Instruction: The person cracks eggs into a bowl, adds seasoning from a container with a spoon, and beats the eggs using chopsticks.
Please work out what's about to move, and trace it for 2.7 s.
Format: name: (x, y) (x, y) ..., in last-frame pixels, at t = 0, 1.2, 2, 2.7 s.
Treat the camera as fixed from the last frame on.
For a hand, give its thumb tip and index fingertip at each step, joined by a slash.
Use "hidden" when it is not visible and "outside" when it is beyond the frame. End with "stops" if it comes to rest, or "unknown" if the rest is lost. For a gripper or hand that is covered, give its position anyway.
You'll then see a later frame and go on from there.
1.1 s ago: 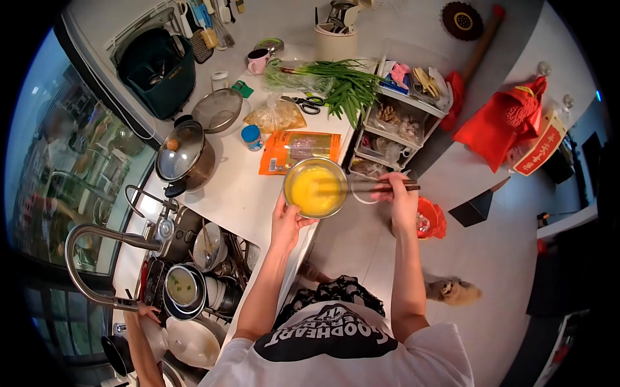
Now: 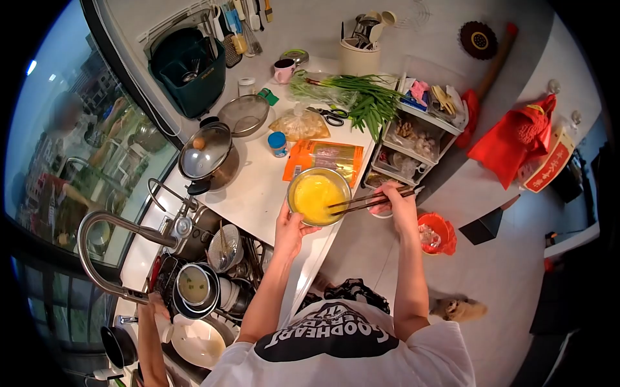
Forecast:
metal bowl of beaten eggs: (319, 196) (405, 192) (424, 186) (421, 186)
pair of dark wooden chopsticks: (372, 200) (447, 207) (466, 198) (460, 202)
left hand: (302, 214)/(300, 194) (387, 201)/(386, 184) (408, 191)/(408, 172) (404, 191)/(404, 172)
right hand: (389, 183)/(381, 188) (467, 198)/(458, 201) (486, 202)/(477, 202) (482, 204)/(474, 203)

